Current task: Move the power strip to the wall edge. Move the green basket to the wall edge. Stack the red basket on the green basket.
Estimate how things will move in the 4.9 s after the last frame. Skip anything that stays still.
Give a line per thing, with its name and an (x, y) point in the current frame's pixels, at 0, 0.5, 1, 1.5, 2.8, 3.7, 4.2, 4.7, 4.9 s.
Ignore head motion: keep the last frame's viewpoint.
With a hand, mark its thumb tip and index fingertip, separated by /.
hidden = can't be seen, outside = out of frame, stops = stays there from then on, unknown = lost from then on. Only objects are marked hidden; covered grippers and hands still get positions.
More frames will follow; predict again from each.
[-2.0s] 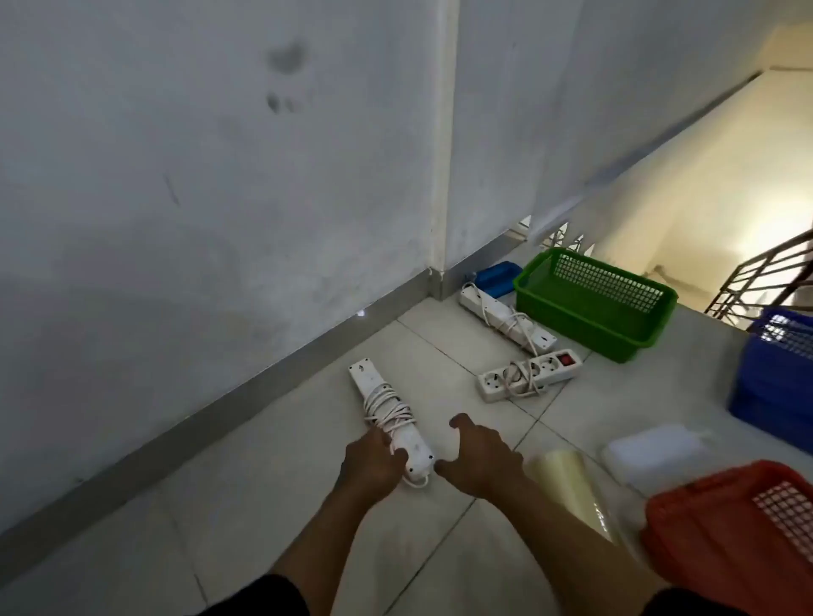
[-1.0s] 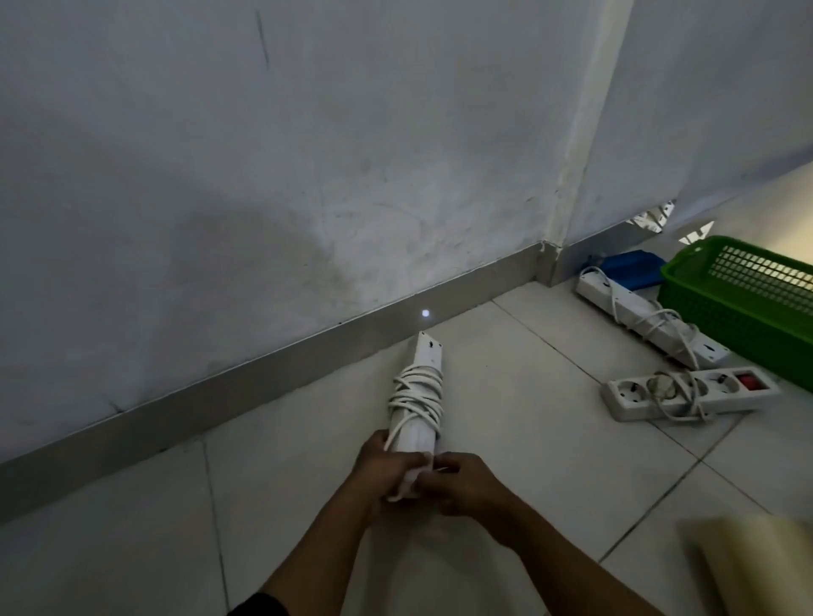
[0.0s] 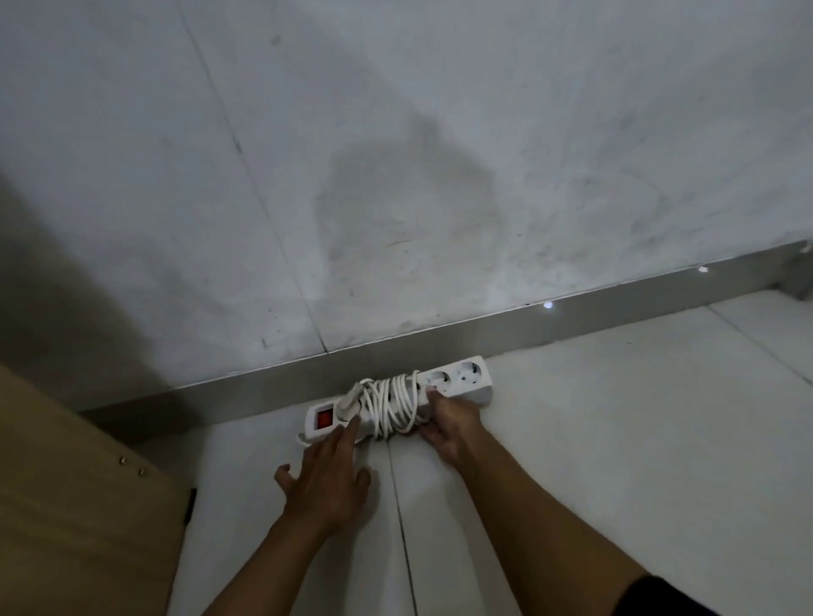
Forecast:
green plastic basket: outside outside outside outside outside (655, 400) outside stops
left hand: (365, 464)/(352, 411) (693, 418)/(653, 365) outside outside (789, 415)/(764, 427) (670, 463)/(653, 472) outside unknown
right hand: (422, 390)/(424, 387) (724, 410)/(720, 408) outside outside outside outside unknown

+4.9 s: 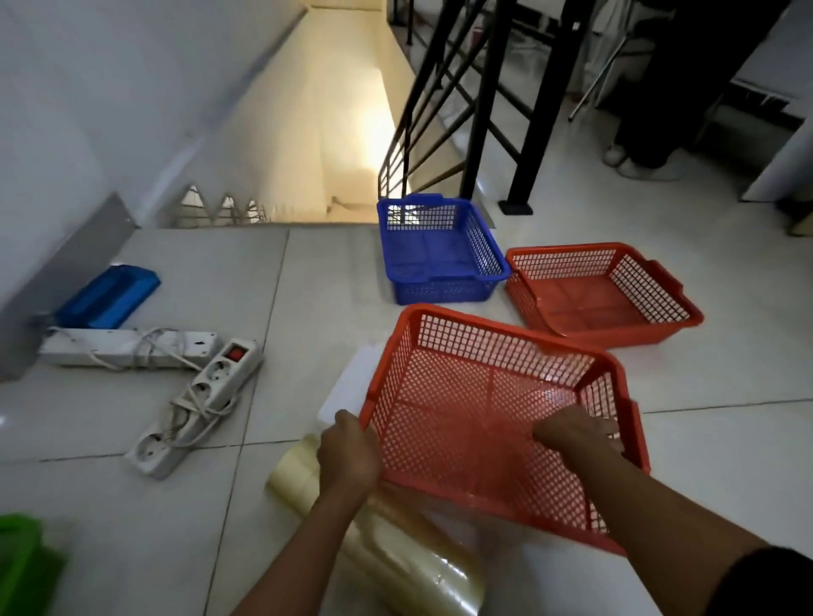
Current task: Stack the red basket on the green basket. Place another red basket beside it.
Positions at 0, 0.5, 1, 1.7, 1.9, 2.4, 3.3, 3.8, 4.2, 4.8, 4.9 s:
red plastic basket: (502, 425) (195, 355) outside stops
red plastic basket: (600, 296) (600, 296) (600, 296) (600, 296) (600, 296) (600, 296) (600, 291) (587, 266) (531, 206) (329, 241) (266, 243)
left hand: (367, 419)/(357, 423) outside outside unknown
right hand: (512, 421)/(571, 421) (231, 369)/(264, 363) outside outside unknown

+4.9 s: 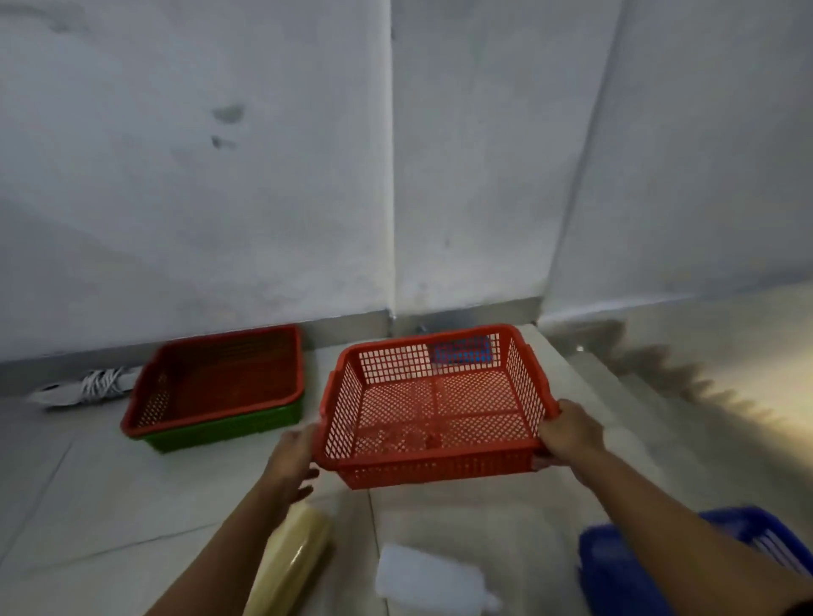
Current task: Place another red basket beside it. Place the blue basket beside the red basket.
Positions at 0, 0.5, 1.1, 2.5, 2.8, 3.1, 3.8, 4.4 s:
red plastic basket: (436, 406) (378, 348) (335, 354) (322, 385) stops
blue plastic basket: (692, 565) hidden hidden outside (648, 557) (574, 498) (509, 399) (327, 344)
left hand: (315, 415)/(325, 433) (307, 388)/(285, 377) (240, 414)/(233, 414) (612, 564)/(594, 568) (548, 496)/(542, 481) (484, 450)/(474, 426) (423, 393)/(424, 387) (255, 357)/(239, 367)
right hand: (530, 412)/(535, 416) (443, 353)/(442, 355) (397, 361)/(393, 363) (617, 490)/(640, 491) (556, 455)/(563, 446) (594, 465)/(603, 444) (600, 420)/(632, 394) (395, 342)/(394, 339)

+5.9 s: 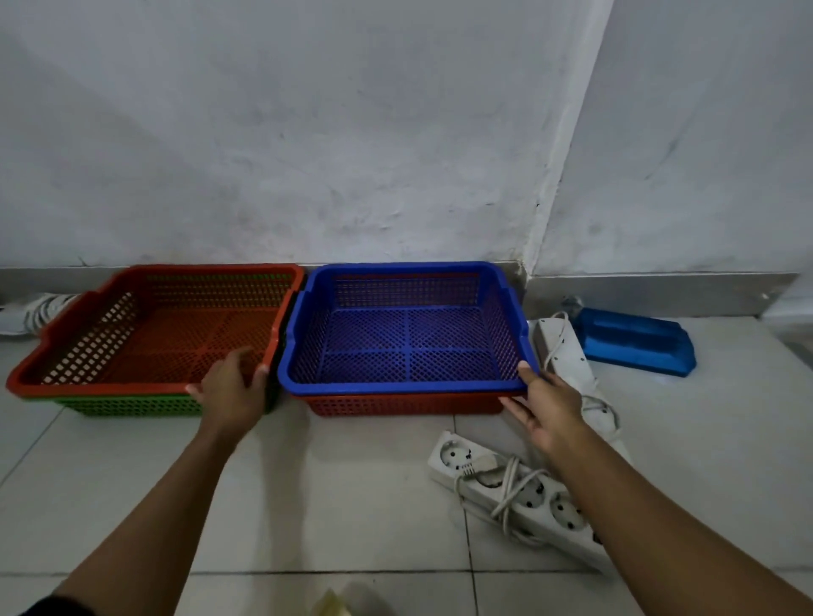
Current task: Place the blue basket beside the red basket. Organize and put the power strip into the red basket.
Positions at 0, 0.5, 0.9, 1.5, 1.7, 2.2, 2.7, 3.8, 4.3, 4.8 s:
white power strip with red switch: (523, 498) (501, 494) (416, 473) (405, 444) (404, 446) (403, 445) (398, 452) stops
white power strip with loosely wrapped cord: (578, 381) (578, 381) (578, 381) (578, 381) (576, 390) (568, 357) (288, 467) (250, 509) stops
long roll of clear yellowish tape: (333, 605) (333, 605) (333, 605) (333, 605) (333, 605) (333, 605) (333, 605) outside (189, 585) (121, 515)
left hand: (259, 364)/(251, 354) (414, 430)/(420, 394) (367, 483)/(372, 447) (414, 458)/(422, 429) (474, 441)/(479, 416) (461, 428)/(465, 401) (180, 580)/(173, 566) outside outside/(174, 524) (115, 608)/(65, 510)
right hand: (518, 366)/(521, 367) (508, 543)/(507, 448) (421, 483)/(378, 430) (473, 422)/(481, 414) (550, 430)/(606, 394) (562, 443)/(609, 384) (353, 512)/(333, 428) outside outside/(203, 536) (139, 614)/(153, 477)

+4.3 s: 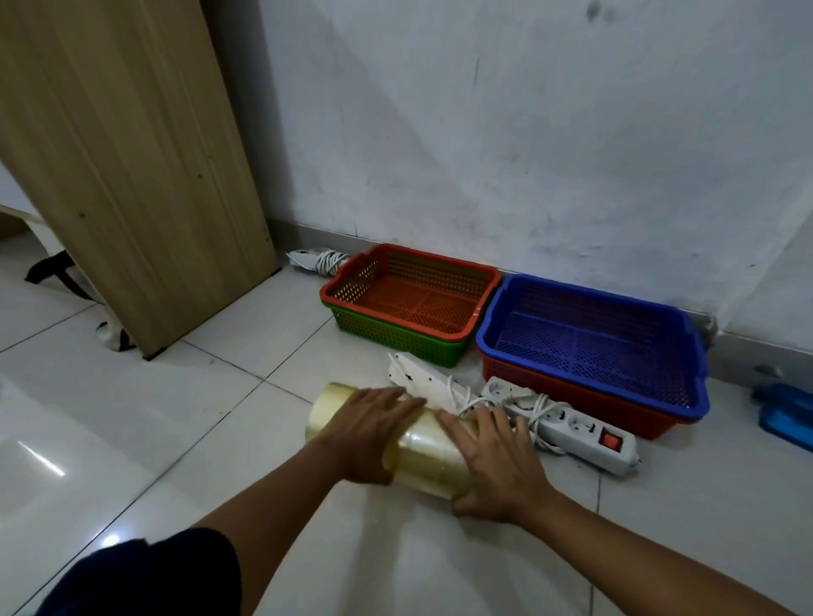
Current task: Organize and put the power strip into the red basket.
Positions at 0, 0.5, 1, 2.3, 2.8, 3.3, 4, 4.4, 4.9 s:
long roll of clear yellowish tape: (400, 441) (367, 390) (355, 369) (357, 386) stops
white squeeze bottle: hidden hidden hidden outside (601, 486) (579, 506) (579, 506) hidden hidden
left hand: (398, 472)/(423, 390) (371, 427)/(364, 363) (366, 424)/(358, 368) (551, 576)/(563, 542) (457, 486)/(454, 458) (252, 542)/(230, 523) outside outside outside
right hand: (447, 500)/(438, 403) (381, 437)/(401, 367) (362, 408)/(386, 347) outside/(600, 564) (560, 497)/(540, 432) outside/(242, 550) outside outside outside

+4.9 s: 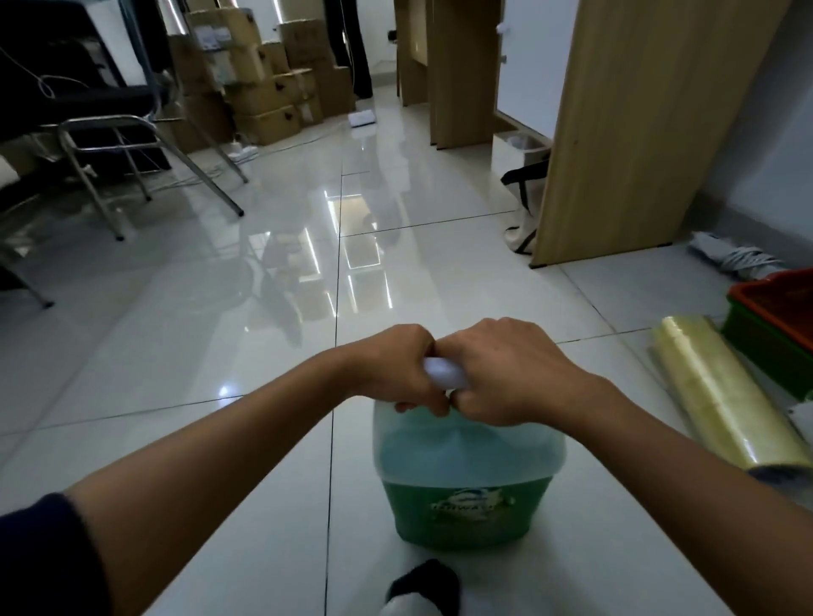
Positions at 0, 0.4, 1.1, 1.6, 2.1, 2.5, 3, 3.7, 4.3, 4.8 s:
white power strip with tightly coiled cord: (744, 260) (744, 260) (744, 260) (744, 260) (744, 260) (744, 260) (760, 249) (770, 235) outside outside
jug of green dishwashing liquid: (465, 457) (486, 448) (680, 191) (703, 221) (697, 232) (689, 219) stops
left hand: (440, 402)/(426, 400) (499, 361)/(472, 359) (750, 51)/(712, 92) (734, 155)/(722, 160) (745, 159)/(721, 160) outside (768, 252)/(778, 236) (783, 229)/(789, 209) outside outside
right hand: (440, 391)/(427, 365) (506, 355)/(511, 352) (727, 59)/(726, 69) (738, 126)/(738, 141) (758, 129)/(739, 138) outside (771, 260)/(787, 250) (784, 236)/(783, 242) outside outside

